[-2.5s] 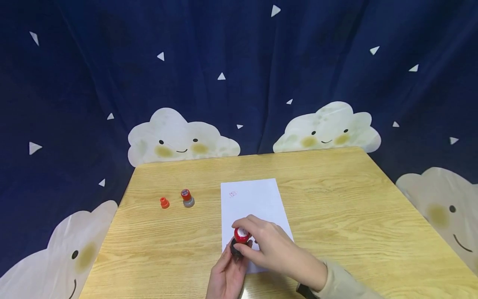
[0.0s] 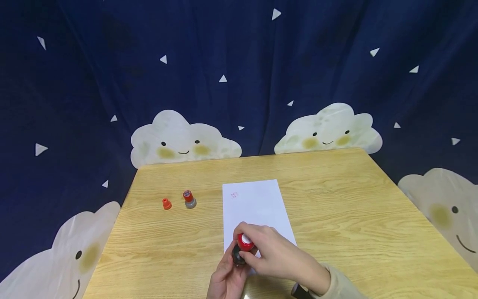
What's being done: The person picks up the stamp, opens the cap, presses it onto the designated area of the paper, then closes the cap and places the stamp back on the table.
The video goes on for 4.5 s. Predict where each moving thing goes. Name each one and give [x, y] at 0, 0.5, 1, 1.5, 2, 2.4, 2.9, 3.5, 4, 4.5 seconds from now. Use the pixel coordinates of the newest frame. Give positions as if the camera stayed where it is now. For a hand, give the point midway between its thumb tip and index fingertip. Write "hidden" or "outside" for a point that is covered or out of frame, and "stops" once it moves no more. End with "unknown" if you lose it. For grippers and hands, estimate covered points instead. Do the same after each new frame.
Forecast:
red stamp with black base: [243, 248] [244, 250] [244, 250] [245, 249] [245, 249] [246, 249] [250, 247] [280, 216] [309, 195] [325, 194]
right hand: [240, 247] [240, 253] [242, 254] [242, 253] [241, 251] [242, 251] [248, 249] [277, 219] [306, 198] [322, 196]

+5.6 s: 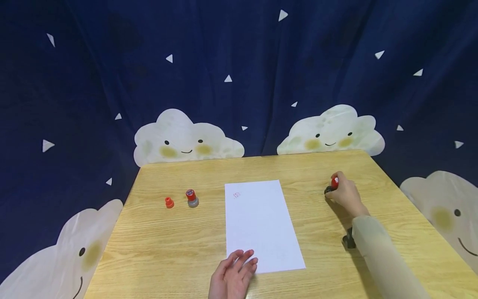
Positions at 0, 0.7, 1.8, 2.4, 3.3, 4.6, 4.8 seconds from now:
left hand: [240, 253] [225, 246] [181, 218] [180, 210] [185, 205] [193, 202] [193, 205]
right hand: [331, 186] [331, 172] [240, 166] [197, 178] [189, 197] [194, 200] [195, 203]

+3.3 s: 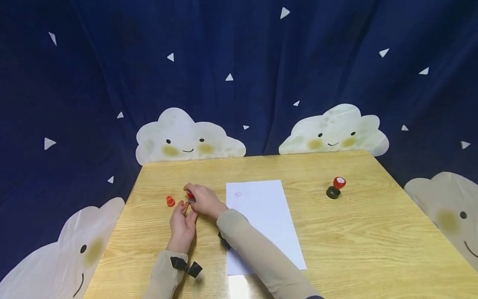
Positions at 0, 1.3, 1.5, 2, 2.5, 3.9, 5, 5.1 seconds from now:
red stamp with grey base: [191, 197] [196, 198] [197, 200] [203, 214] [213, 231] [231, 248] [234, 244] [234, 244]
round grey stamp cap: hidden [197, 203] [197, 207] [202, 221] [212, 237] [227, 255] stops
left hand: [186, 203] [193, 201] [194, 204] [200, 216] [211, 230] [229, 246] stops
right hand: [190, 196] [195, 199] [196, 202] [203, 217] [214, 233] [231, 252] stops

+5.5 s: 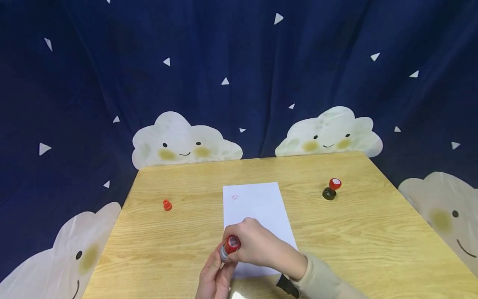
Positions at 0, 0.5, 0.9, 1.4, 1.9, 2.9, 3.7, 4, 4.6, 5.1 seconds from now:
red stamp with grey base: [232, 246] [233, 246] [233, 247] [233, 247] [235, 245] [251, 202] [250, 186] [248, 189] stops
round grey stamp cap: [226, 256] [227, 256] [228, 257] [229, 257] [231, 256] [236, 257] [240, 259] stops
left hand: [225, 247] [227, 248] [227, 248] [228, 247] [229, 248] [234, 251] [238, 253] stops
right hand: [229, 252] [231, 251] [231, 251] [232, 251] [234, 250] [249, 203] [252, 185] [251, 190] stops

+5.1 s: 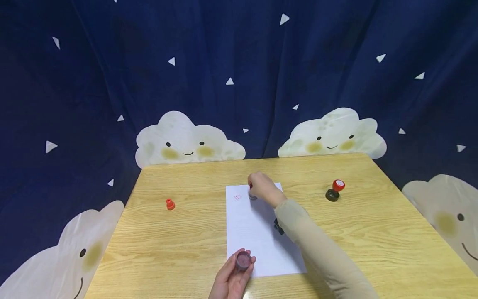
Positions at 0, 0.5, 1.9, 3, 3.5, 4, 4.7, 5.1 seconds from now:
red stamp with grey base: [252, 191] [252, 191] [252, 192] [252, 192] [252, 192] [254, 191] [256, 186] [250, 211]
right hand: [254, 189] [255, 190] [253, 190] [253, 191] [252, 190] [254, 189] [257, 187] [248, 209]

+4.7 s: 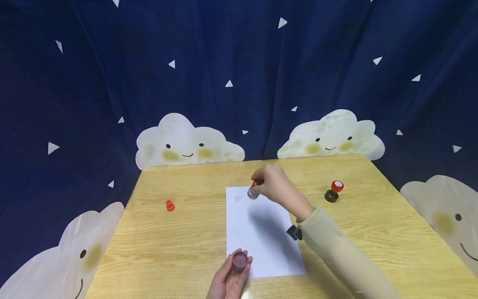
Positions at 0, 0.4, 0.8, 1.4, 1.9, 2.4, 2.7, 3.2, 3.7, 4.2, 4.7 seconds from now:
red stamp with grey base: [255, 187] [249, 211] [242, 235] [243, 239] [244, 241] [243, 242] [244, 242] [243, 246] [246, 251] [252, 239] [277, 211]
round grey stamp cap: [240, 260] [241, 255] [238, 250] [237, 248] [238, 250] [237, 251] [238, 252] [239, 251] [242, 254] [248, 243] [273, 216]
left hand: [238, 254] [239, 250] [235, 242] [236, 241] [237, 241] [235, 242] [236, 244] [238, 243] [240, 248] [241, 247] [237, 250]
right hand: [257, 187] [248, 209] [241, 232] [241, 237] [241, 240] [240, 242] [237, 240] [238, 247] [240, 253] [246, 241] [273, 214]

